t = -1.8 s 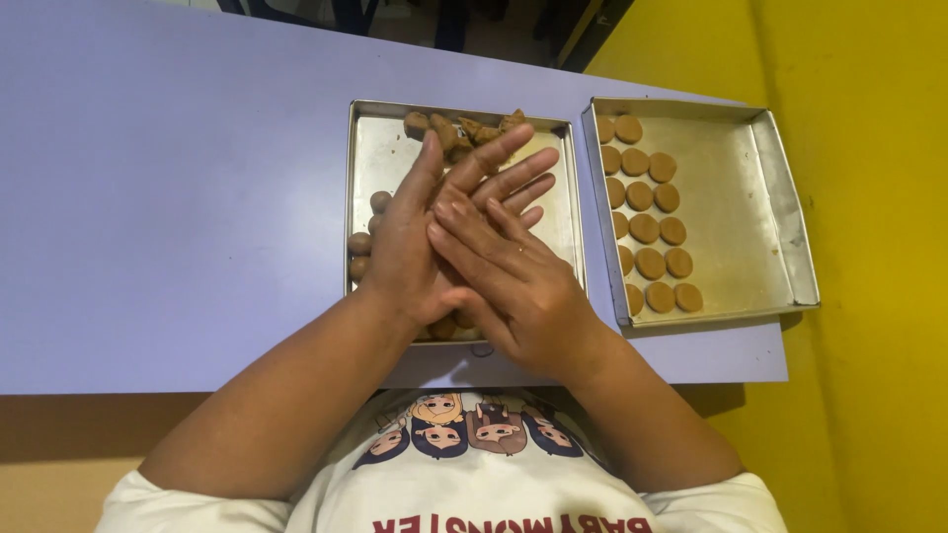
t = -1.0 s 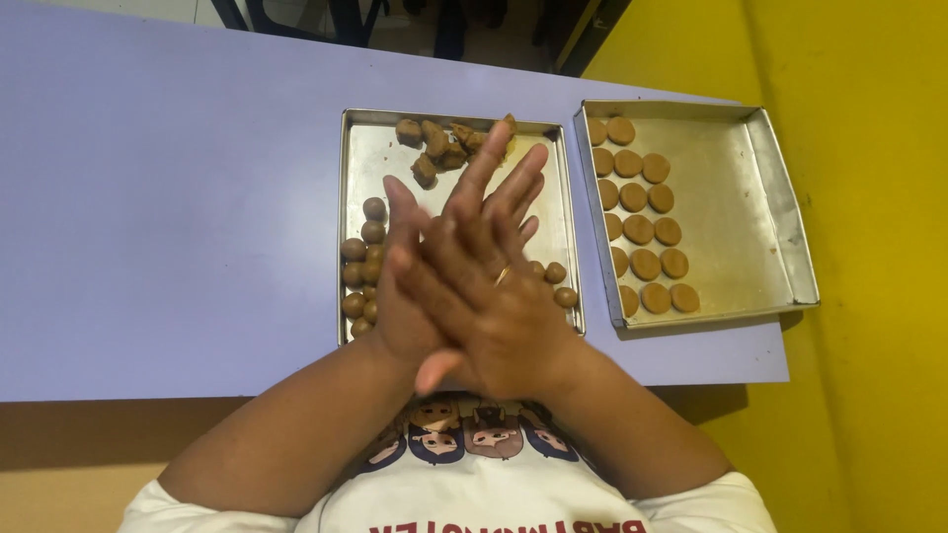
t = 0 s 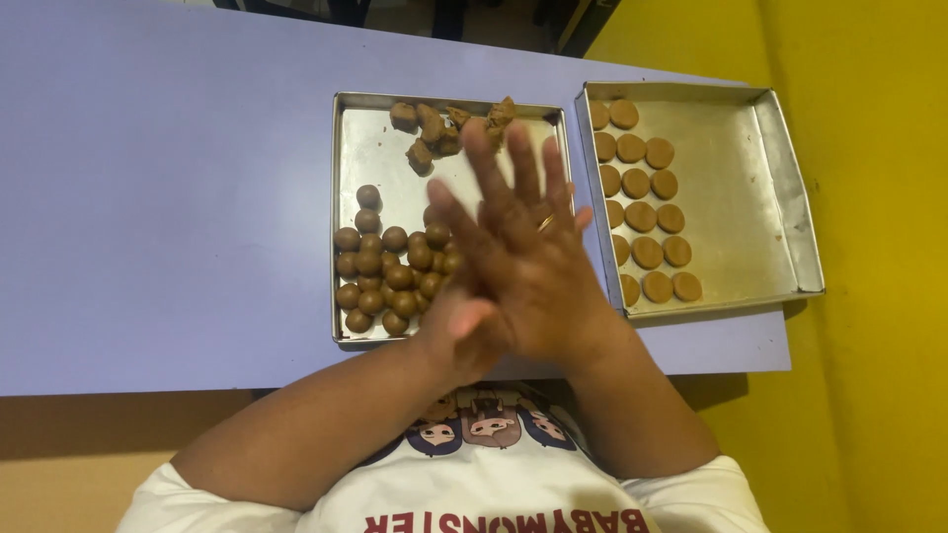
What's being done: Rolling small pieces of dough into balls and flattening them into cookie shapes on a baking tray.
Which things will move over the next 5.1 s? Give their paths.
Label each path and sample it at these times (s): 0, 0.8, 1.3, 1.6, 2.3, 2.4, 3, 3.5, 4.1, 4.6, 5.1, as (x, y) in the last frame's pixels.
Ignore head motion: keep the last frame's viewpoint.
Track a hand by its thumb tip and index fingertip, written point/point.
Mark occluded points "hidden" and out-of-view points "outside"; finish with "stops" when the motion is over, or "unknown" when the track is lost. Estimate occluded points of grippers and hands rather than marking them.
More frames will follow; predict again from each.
brown cookie dough piece: hidden hidden hidden (481, 267) (467, 274) (466, 275) (455, 281) (461, 273) (467, 282) (473, 289) (669, 114)
left hand: (424, 182)/(540, 154) (476, 241)/(547, 178) (440, 196)/(526, 150) (438, 169)/(537, 147) (407, 160)/(519, 130) (408, 160)/(521, 133) (416, 168)/(522, 141) (409, 164)/(518, 139) (412, 169)/(520, 138) (415, 180)/(524, 137) (366, 111)/(454, 67)
right hand: (454, 350)/(425, 207) (466, 331)/(442, 190) (446, 332)/(420, 202) (533, 280)/(483, 142) (473, 337)/(461, 259) (471, 339)/(460, 260) (496, 325)/(472, 253) (534, 317)/(484, 239) (486, 341)/(461, 264) (484, 305)/(475, 270) (666, 118)/(675, 105)

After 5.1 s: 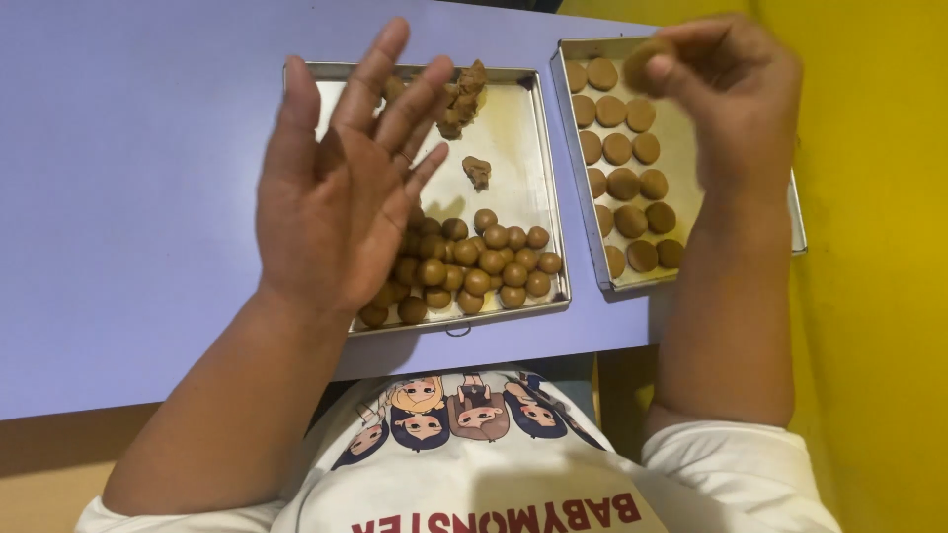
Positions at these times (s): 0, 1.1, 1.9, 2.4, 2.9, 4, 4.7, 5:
brown cookie dough piece: (644, 67) hidden (617, 78) stops
brown cookie dough piece: hidden hidden (322, 183) (310, 194) (298, 205) (328, 198) (317, 185) (331, 186)
left hand: (291, 77)/(400, 21) outside (317, 41)/(413, 28) (290, 33)/(432, 10) (296, 46)/(439, 19) (291, 58)/(443, 26) (278, 60)/(419, 18) (283, 63)/(420, 17)
right hand: (641, 72)/(650, 57) (555, 78)/(539, 57) (396, 186)/(372, 150) (381, 248)/(357, 175) (400, 245)/(376, 178) (414, 243)/(395, 174) (397, 277)/(365, 231) (391, 267)/(358, 220)

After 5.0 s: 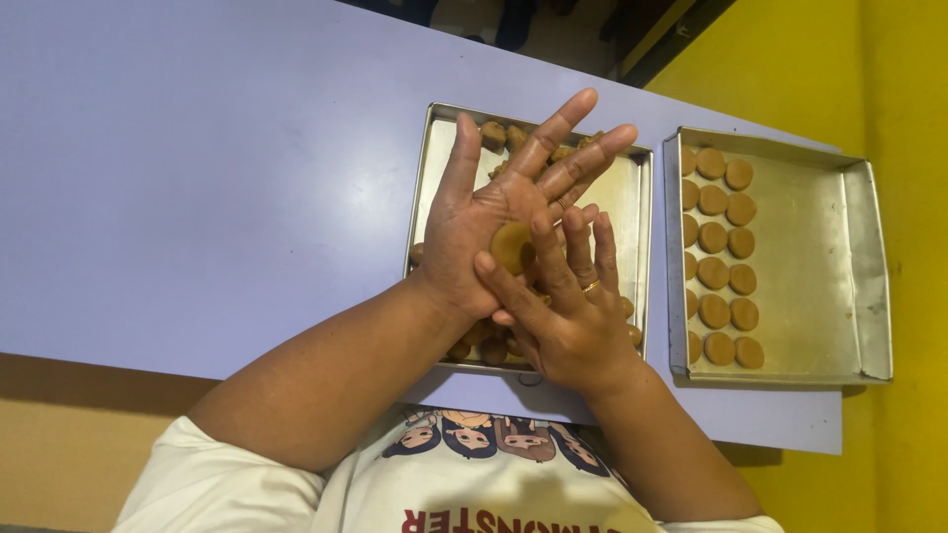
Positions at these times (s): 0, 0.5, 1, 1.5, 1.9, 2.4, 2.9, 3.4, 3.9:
brown cookie dough piece: (511, 246) (512, 273) (555, 286) (593, 296) (867, 319) (778, 344) (781, 349) stops
brown cookie dough piece: (633, 306) (633, 306) (633, 306) (633, 306) (633, 306) (633, 306) (633, 306) (634, 303) (596, 332)
left hand: (462, 115)/(590, 97) (490, 132)/(626, 119) (503, 137)/(639, 122) (451, 97)/(570, 69) (454, 86)/(546, 64) (421, 77)/(503, 56) (431, 80)/(511, 63) (454, 88)/(548, 69) (563, 185)/(673, 181)
right hand: (497, 311)/(482, 262) (539, 284)/(530, 244) (547, 299)/(532, 281) (604, 308)/(617, 277) (872, 325)/(888, 307) (784, 341)/(785, 332) (759, 307)/(752, 277) (636, 309)/(629, 280) (566, 343)/(573, 307)

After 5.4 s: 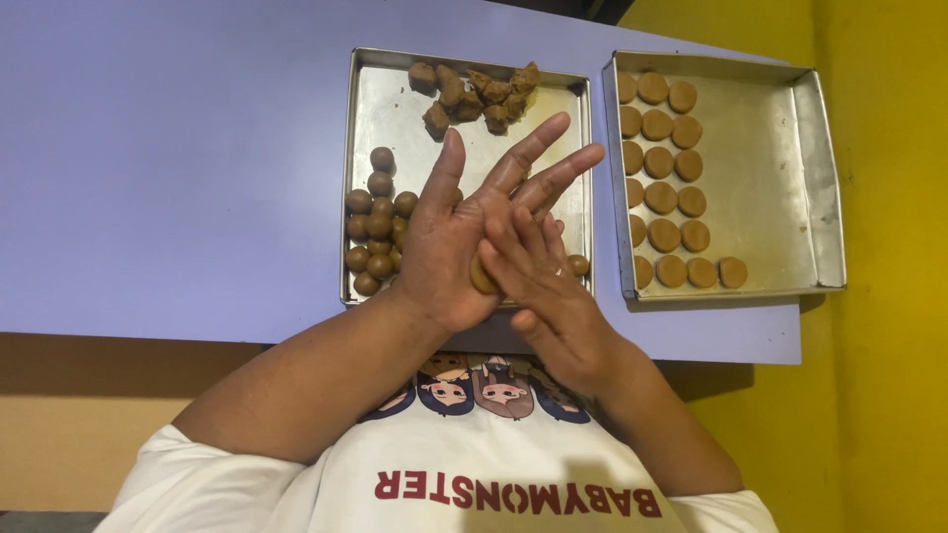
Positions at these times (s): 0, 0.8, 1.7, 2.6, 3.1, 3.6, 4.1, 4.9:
brown cookie dough piece: (484, 272) (485, 265) (492, 271) (572, 294) (779, 260) (763, 270) stops
brown cookie dough piece: (578, 265) (578, 265) (578, 265) (578, 265) (578, 265) (578, 265) (578, 265) (535, 274)
left hand: (450, 135)/(566, 121) (446, 138)/(563, 121) (434, 142)/(573, 115) (471, 163)/(585, 133) (436, 139)/(532, 104) (416, 128)/(508, 93) (356, 103)/(440, 63) (473, 150)/(541, 136)
right hand: (518, 311)/(495, 243) (488, 334)/(468, 285) (519, 326)/(505, 263) (563, 317)/(573, 290) (781, 269)/(786, 259) (806, 267)/(800, 258) (691, 240)/(671, 213) (543, 285)/(544, 256)

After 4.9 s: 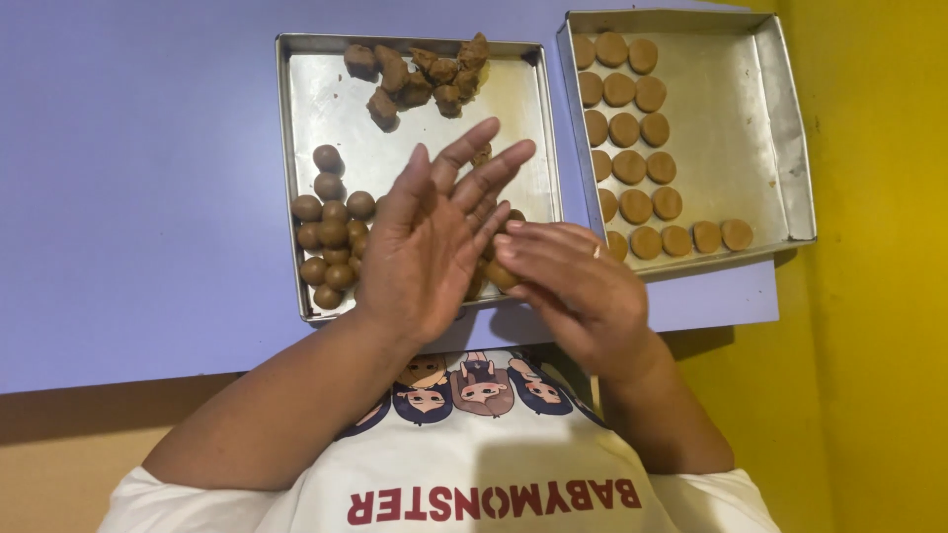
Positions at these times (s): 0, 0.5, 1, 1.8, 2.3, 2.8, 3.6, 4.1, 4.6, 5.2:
brown cookie dough piece: (502, 272) (474, 276) (443, 280) (436, 281) (439, 276) (442, 270) (456, 283) (446, 298) (456, 308) (806, 188)
left hand: (415, 151)/(491, 124) (403, 147)/(521, 115) (389, 141)/(516, 110) (380, 141)/(507, 107) (383, 148)/(511, 115) (379, 129)/(512, 102) (389, 159)/(510, 107) (380, 160)/(505, 107) (398, 163)/(519, 116) (176, 94)/(294, 13)
right hand: (512, 283)/(509, 255) (464, 325)/(447, 271) (473, 324)/(460, 260) (485, 329)/(452, 261) (477, 341)/(442, 279) (526, 303)/(508, 222) (460, 308)/(464, 254) (471, 308)/(444, 269) (480, 303)/(460, 280) (804, 197)/(817, 180)

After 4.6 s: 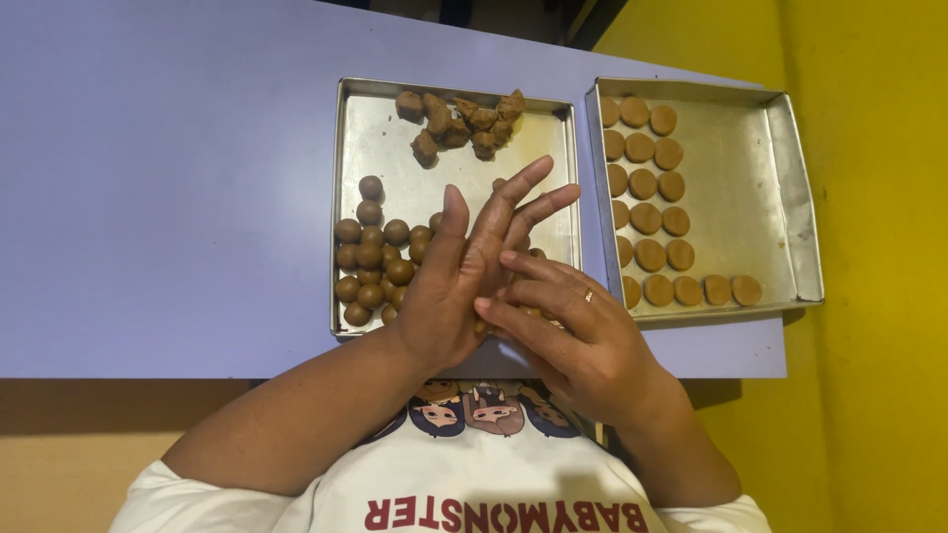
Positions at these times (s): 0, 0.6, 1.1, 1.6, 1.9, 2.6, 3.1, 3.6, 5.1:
brown cookie dough piece: (486, 324) (813, 246) (775, 284) stops
left hand: (447, 191)/(552, 159) (282, 120)/(373, 61) (261, 116)/(336, 62) (257, 109)/(326, 65) (266, 110)/(332, 67) (270, 110)/(337, 69) (274, 111)/(338, 72) (275, 113)/(337, 74) (281, 117)/(354, 78)
right hand: (503, 325)/(488, 301) (811, 254)/(823, 239) (783, 283)/(784, 276) (714, 293)/(697, 277) (687, 292)/(668, 273) (687, 292)/(662, 277) (737, 297)/(701, 276) (730, 304)/(696, 285) (573, 296)/(560, 274)

